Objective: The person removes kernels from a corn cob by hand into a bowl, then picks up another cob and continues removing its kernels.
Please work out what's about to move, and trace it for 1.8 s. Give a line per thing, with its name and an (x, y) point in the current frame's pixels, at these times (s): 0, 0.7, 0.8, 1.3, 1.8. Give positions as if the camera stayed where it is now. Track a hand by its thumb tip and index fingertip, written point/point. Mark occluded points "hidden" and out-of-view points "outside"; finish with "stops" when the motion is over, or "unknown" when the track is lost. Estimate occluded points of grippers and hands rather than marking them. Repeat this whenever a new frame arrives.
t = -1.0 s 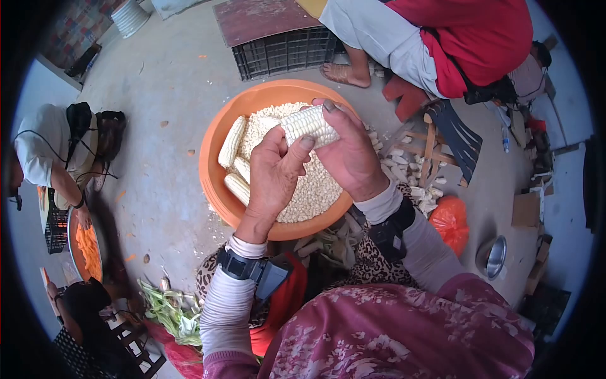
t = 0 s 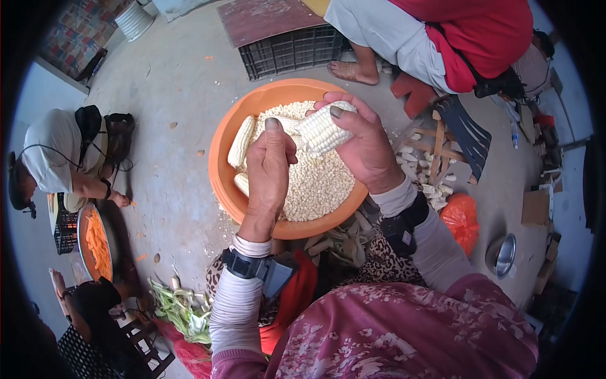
left hand: (267, 121)/(293, 144) (255, 118)/(271, 142) (233, 116)/(246, 128) (266, 109)/(291, 128) (301, 122)/(309, 139)

